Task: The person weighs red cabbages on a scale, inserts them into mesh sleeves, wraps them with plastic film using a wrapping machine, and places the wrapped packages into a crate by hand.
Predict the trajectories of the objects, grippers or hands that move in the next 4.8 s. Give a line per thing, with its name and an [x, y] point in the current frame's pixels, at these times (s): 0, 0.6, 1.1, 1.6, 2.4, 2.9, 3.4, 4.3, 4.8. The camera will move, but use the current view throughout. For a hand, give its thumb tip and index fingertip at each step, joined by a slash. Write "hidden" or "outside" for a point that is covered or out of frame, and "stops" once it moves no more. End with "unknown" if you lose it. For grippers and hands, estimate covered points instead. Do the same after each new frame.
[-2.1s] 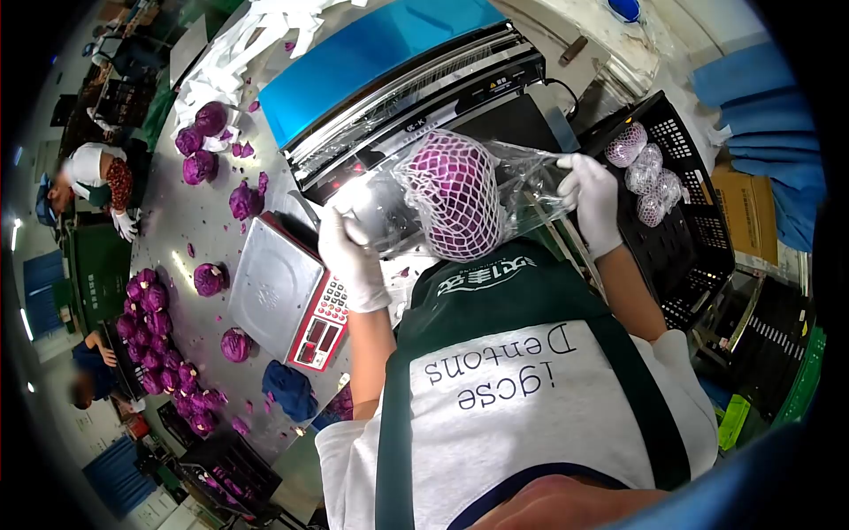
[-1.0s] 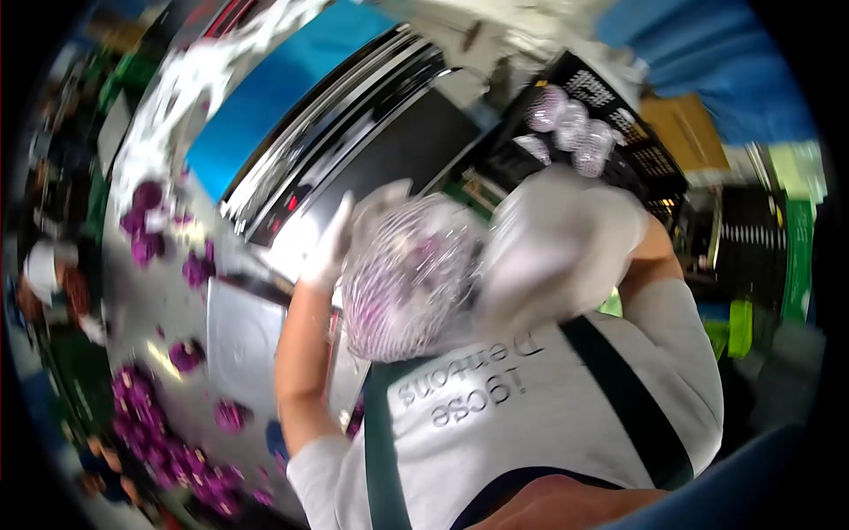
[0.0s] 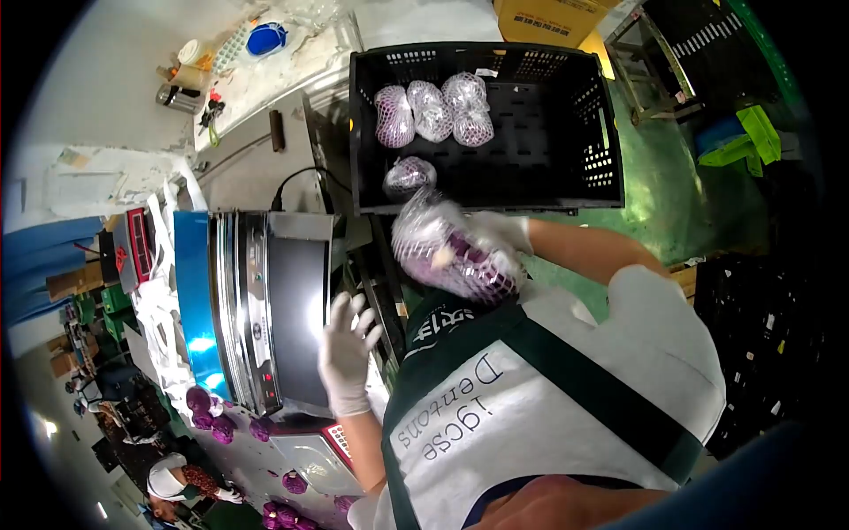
film-wrapped netted cabbage pack: [454, 252] [513, 107] outside hidden hidden hidden hidden hidden hidden
smooth red cabbage: [345, 506] [345, 506] [345, 506] [345, 506] [331, 501] [334, 501] [324, 516] [321, 488] [321, 488]
crinkled red cabbage: [202, 419] [202, 419] [202, 419] [202, 419] [202, 423] [188, 418] [286, 460] [305, 461] [306, 462]
left hand: [320, 327]/[343, 296] [389, 312]/[377, 304] [337, 476]/[330, 470] [336, 514]/[348, 523] [329, 498]/[330, 511] [329, 498]/[336, 511] [322, 521]/[315, 518] [328, 517]/[326, 515] [342, 521]/[339, 517]
right hand: [445, 230]/[432, 244] [512, 89]/[510, 91] outside outside [202, 436]/[193, 424] [194, 428]/[188, 425] [274, 483]/[270, 465] [307, 476]/[275, 460] [194, 390]/[188, 384]

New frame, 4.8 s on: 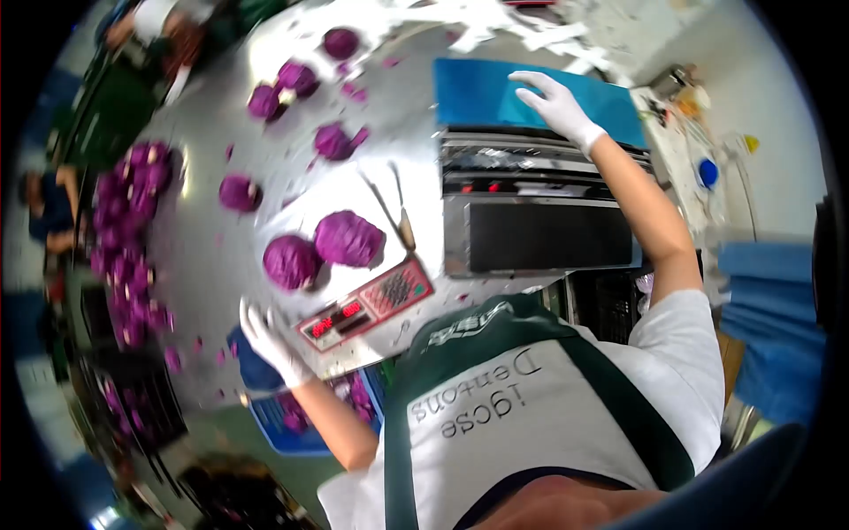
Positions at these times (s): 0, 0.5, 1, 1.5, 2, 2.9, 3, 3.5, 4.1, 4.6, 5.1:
smooth red cabbage: [292, 261] [292, 261] [292, 261] [292, 261] [292, 261] [292, 261] [292, 261] [317, 293] [344, 377] [365, 372] [353, 388]
crinkled red cabbage: [349, 238] [349, 238] [349, 238] [349, 238] [349, 238] [349, 238] [349, 238] [364, 255] [401, 334] [420, 337] [416, 353]
white foam mesh sleeve: hidden [568, 30] outside [508, 276] [432, 308] [363, 274] [335, 261] [346, 276] [377, 355] [397, 354] [390, 369]
left hand: [251, 312]/[246, 298] [270, 263]/[252, 256] [331, 191]/[315, 174] [420, 272]/[380, 232] [331, 327]/[344, 313] [322, 306]/[319, 289] [275, 283]/[268, 275] [281, 289]/[302, 277] [314, 351]/[335, 336] [334, 345]/[362, 333] [316, 370]/[341, 336]
right hand: [519, 92]/[513, 79] [549, 53]/[541, 44] outside [409, 263]/[401, 255] [376, 341]/[359, 323] [420, 219]/[423, 220] [393, 211]/[395, 208] [382, 221]/[372, 220] [397, 295]/[381, 297] [424, 302]/[410, 308] [428, 310]/[404, 311]

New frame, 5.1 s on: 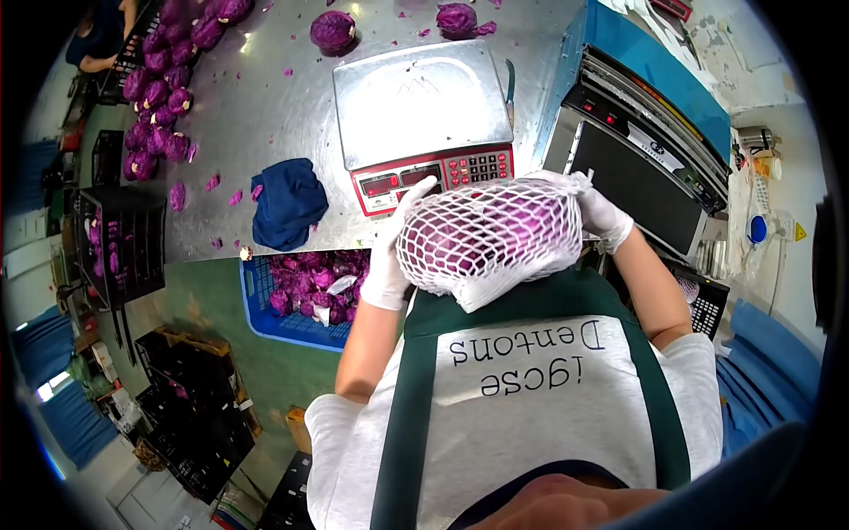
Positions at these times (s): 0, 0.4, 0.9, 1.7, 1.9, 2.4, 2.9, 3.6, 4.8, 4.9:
smooth red cabbage: [444, 238] [444, 235] [434, 200] [399, 108] [401, 105] [399, 114] [385, 108] [376, 99] [470, 55] [542, 41]
crinkled red cabbage: [533, 223] [524, 218] [502, 170] [452, 95] [453, 95] [454, 97] [448, 90] [436, 94] [523, 96] [578, 91]
white foam mesh sleeve: [490, 235] [486, 230] [464, 176] [427, 100] [433, 99] [431, 96] [419, 96] [410, 96] [496, 74] [561, 65]
left hand: [398, 205]/[434, 183] [456, 188]/[462, 193] [379, 179]/[412, 160] [404, 83]/[373, 70] [408, 70]/[396, 73] [416, 77]/[390, 49] [403, 120]/[360, 94] [385, 111]/[370, 95] [456, 27]/[455, 21] [532, 11]/[526, 4]
right hand: [571, 176]/[521, 179] [546, 162]/[507, 177] [505, 174]/[480, 172] [452, 72]/[463, 53] [459, 58]/[456, 62] [451, 47]/[446, 46] [461, 113]/[479, 62] [468, 119]/[471, 98] [521, 105]/[552, 77] [582, 98]/[603, 77]

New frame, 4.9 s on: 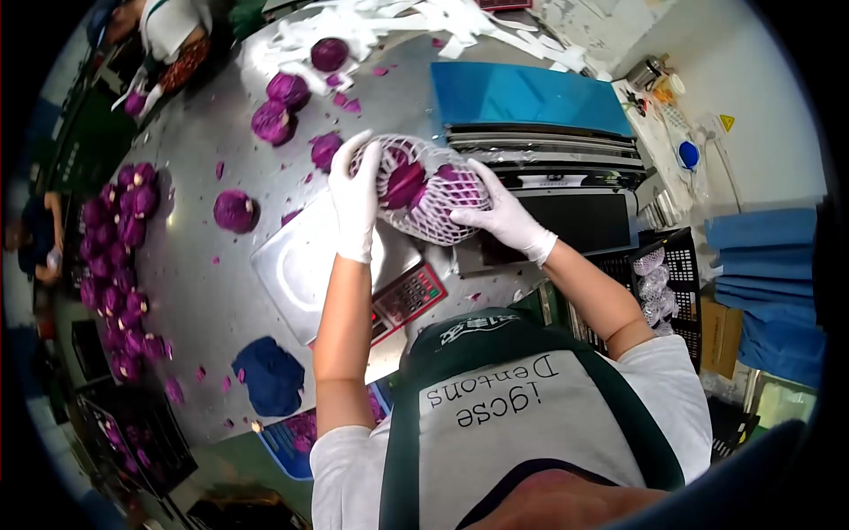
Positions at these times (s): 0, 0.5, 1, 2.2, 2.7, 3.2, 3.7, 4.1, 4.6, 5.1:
smooth red cabbage: [397, 176] [561, 65] [554, 66] [551, 61] [642, 126] [561, 225] [577, 222] [599, 244] [553, 268] [609, 273]
crinkled red cabbage: [450, 201] [564, 100] [574, 99] [561, 101] [638, 151] [559, 274] [572, 270] [592, 297] [549, 322] [627, 275]
white foam mesh sleeve: [423, 189] [563, 85] [569, 84] [555, 85] [637, 142] [558, 248] [573, 245] [593, 270] [551, 295] [616, 276]
clear plastic film sheet: hidden hidden hidden [561, 103] [642, 142] [569, 224] [576, 239] [594, 270] [552, 295] [614, 294]
left hand: [376, 148]/[369, 138] [557, 41]/[548, 38] [510, 83]/[514, 69] [540, 102]/[535, 57] [642, 180]/[632, 149] [530, 238]/[531, 264] [503, 257]/[507, 270] [476, 256]/[497, 262] [570, 281]/[567, 287] [571, 248]/[572, 259]
right hand: [453, 217]/[468, 164] [582, 96]/[572, 104] [617, 127]/[606, 114] [577, 110]/[574, 66] [669, 171]/[648, 153] [600, 213]/[581, 264] [630, 225]/[621, 229] [657, 253]/[651, 262] [605, 278]/[600, 290] [685, 337]/[688, 319]

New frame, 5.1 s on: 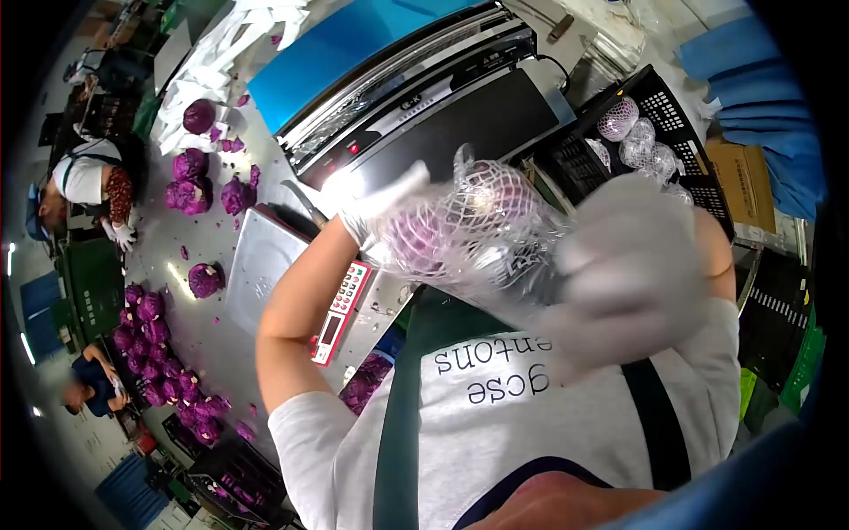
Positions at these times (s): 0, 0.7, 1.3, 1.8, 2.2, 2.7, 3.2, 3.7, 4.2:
smooth red cabbage: [418, 236] [467, 308] [705, 228] [682, 243] hidden hidden hidden hidden hidden
crinkled red cabbage: [491, 205] [546, 304] [688, 253] [670, 261] hidden hidden hidden hidden hidden
white foam mesh sleeve: [458, 221] [508, 306] [696, 240] [677, 251] hidden hidden hidden hidden hidden
dark red cabbage: [199, 117] [199, 117] [199, 117] [199, 117] [199, 117] [199, 117] [194, 120] [195, 142] [209, 289]
clear plastic film sheet: [471, 245] [507, 302] [697, 239] [677, 251] hidden hidden hidden hidden hidden
left hand: [435, 187]/[461, 191] [465, 304]/[455, 287] [672, 225]/[672, 197] [665, 213]/[654, 183] [481, 288]/[454, 256] [221, 343]/[212, 334] [188, 208]/[178, 205] [184, 226]/[181, 221] [201, 295]/[186, 291]
right hand: [553, 331]/[543, 301] [482, 273]/[480, 272] [724, 248]/[703, 229] [672, 249]/[683, 250] [667, 122]/[673, 115] [253, 225]/[240, 215] [184, 140]/[179, 117] [170, 153]/[173, 146] [201, 125]/[191, 118]

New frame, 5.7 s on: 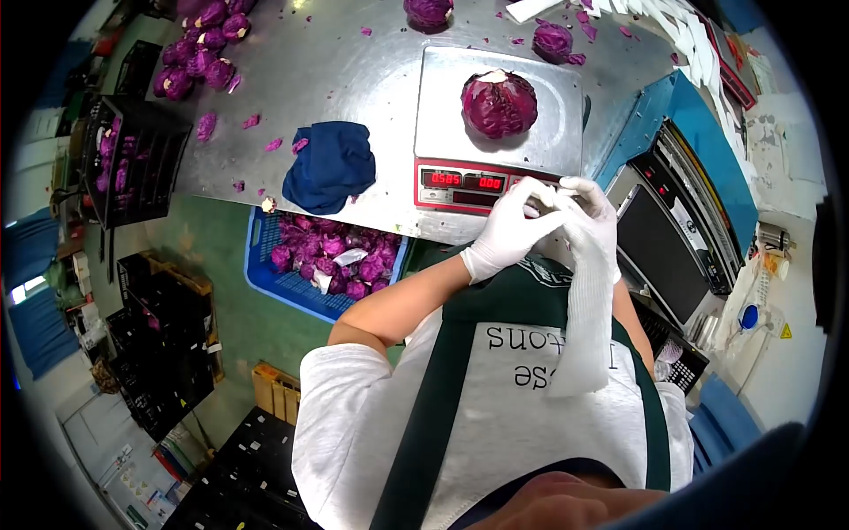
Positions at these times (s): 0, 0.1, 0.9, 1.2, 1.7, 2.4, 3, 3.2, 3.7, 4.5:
dark red cabbage: [499, 105] [499, 105] [499, 105] [503, 116] [546, 250] [681, 301] [745, 281] [761, 227] [730, 172] [730, 172]
white foam mesh sleeve: [588, 294] [580, 293] [530, 214] [506, 109] [541, 239] [695, 299] [753, 286] [767, 234] [742, 180] [742, 180]
left hand: [557, 214]/[555, 202] [556, 211]/[553, 195] [486, 213]/[489, 206] [452, 95]/[451, 94] [498, 175]/[540, 183] [671, 247]/[677, 265] [774, 268]/[779, 258] [775, 210]/[770, 191] [735, 164]/[735, 142] [716, 137]/[742, 135]
right hand: [558, 202]/[562, 183] [555, 202]/[562, 185] [583, 197]/[571, 188] [555, 106]/[550, 95] [579, 219]/[564, 208] [738, 291]/[733, 294] [753, 301]/[734, 263] [778, 258]/[768, 224] [748, 218]/[744, 213] [746, 201]/[757, 171]

